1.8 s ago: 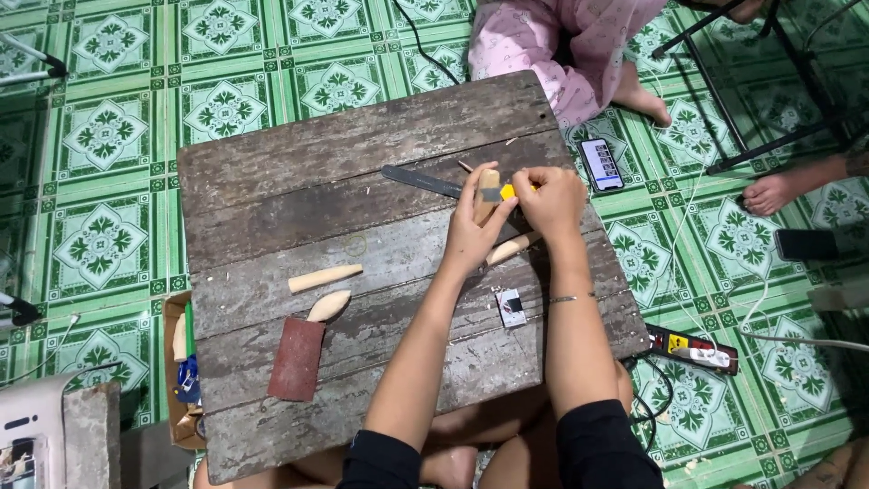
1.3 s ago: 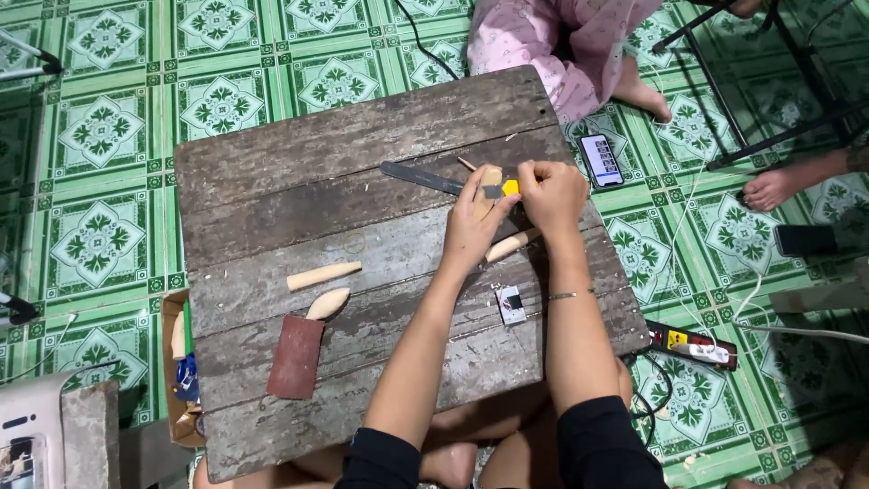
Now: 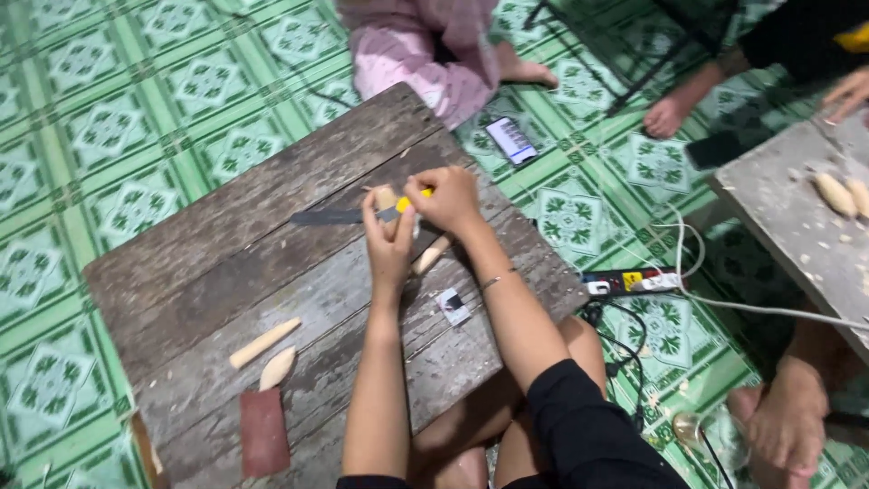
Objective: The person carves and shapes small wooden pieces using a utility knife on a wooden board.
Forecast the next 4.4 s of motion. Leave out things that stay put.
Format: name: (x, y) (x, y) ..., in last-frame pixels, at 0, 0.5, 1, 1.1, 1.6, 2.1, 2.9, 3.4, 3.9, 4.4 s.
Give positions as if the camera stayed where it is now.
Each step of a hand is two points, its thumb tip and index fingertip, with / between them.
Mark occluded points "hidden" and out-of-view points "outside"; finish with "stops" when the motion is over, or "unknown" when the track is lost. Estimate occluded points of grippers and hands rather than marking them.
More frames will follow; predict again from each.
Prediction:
short pale wooden piece: (387, 205) (386, 213) (385, 218) (386, 217) (385, 220) (387, 221) (387, 219) (386, 219) (389, 220) (391, 225)
left hand: (408, 210)/(380, 189) (408, 216)/(388, 196) (410, 213)/(393, 199) (414, 214)/(399, 205) (410, 209)/(399, 210) (414, 212)/(401, 212) (414, 209)/(400, 219) (411, 207)/(400, 219) (417, 215)/(400, 212) (407, 209)/(397, 222)
right hand: (411, 184)/(421, 198) (412, 188)/(426, 207) (414, 190)/(430, 210) (414, 189)/(430, 208) (420, 187)/(429, 211) (416, 188)/(433, 209) (420, 188)/(438, 210) (421, 184)/(433, 211) (419, 189)/(439, 209) (420, 182)/(429, 208)

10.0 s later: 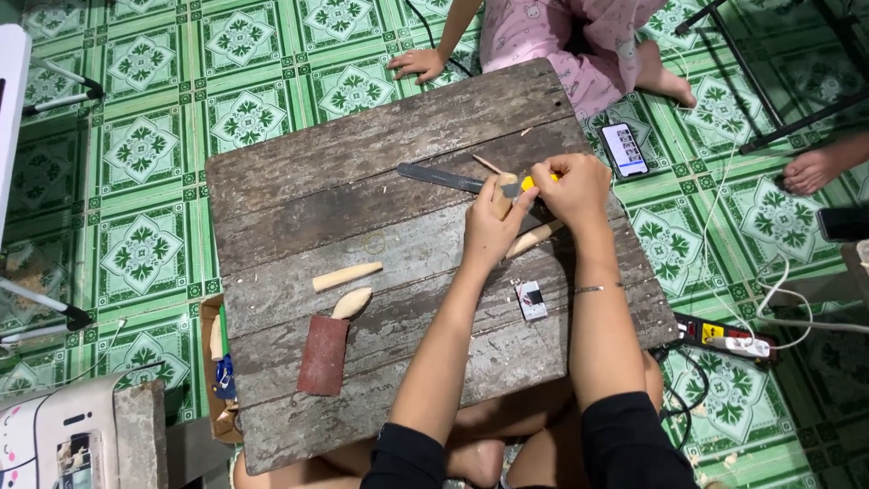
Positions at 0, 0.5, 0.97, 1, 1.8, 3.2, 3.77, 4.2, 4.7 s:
left hand: (538, 188)/(517, 191) (531, 184)/(514, 194) (538, 192)/(516, 181) (539, 192)/(517, 182) (537, 194)/(519, 174) (536, 190)/(513, 170) (530, 185)/(508, 174) (535, 192)/(520, 170) (534, 189)/(513, 175)

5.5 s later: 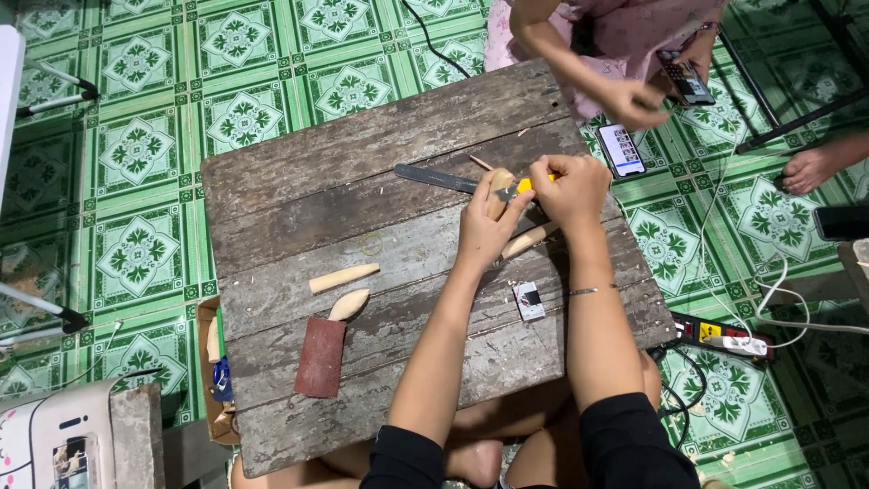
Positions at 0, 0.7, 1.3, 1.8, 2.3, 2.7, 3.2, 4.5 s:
left hand: (533, 195)/(510, 176) (530, 194)/(515, 176) (530, 191)/(514, 180) (532, 194)/(516, 174) (527, 189)/(512, 174) (530, 191)/(515, 179) (527, 194)/(514, 200) (534, 193)/(517, 201)

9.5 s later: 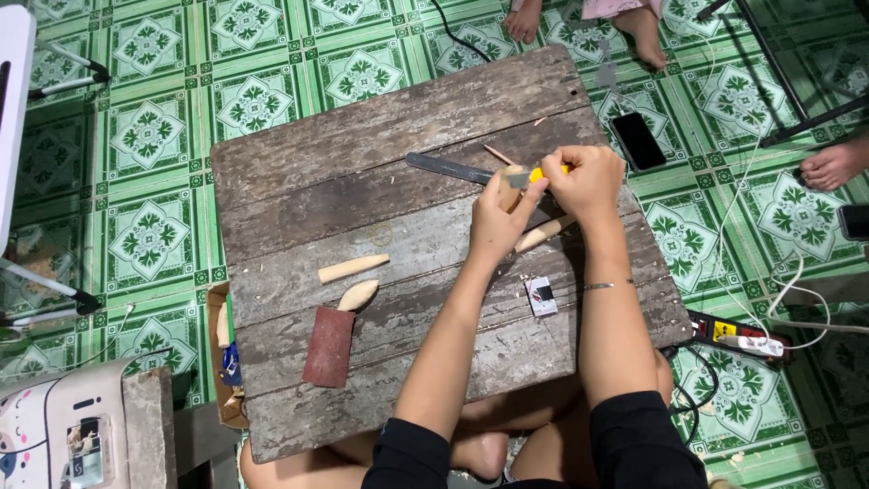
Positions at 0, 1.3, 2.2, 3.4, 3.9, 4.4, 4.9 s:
left hand: (548, 182)/(528, 182) (545, 180)/(525, 190) (540, 181)/(525, 194) (496, 172)/(510, 163) (498, 172)/(517, 158) (543, 191)/(526, 148) (540, 200)/(522, 149)

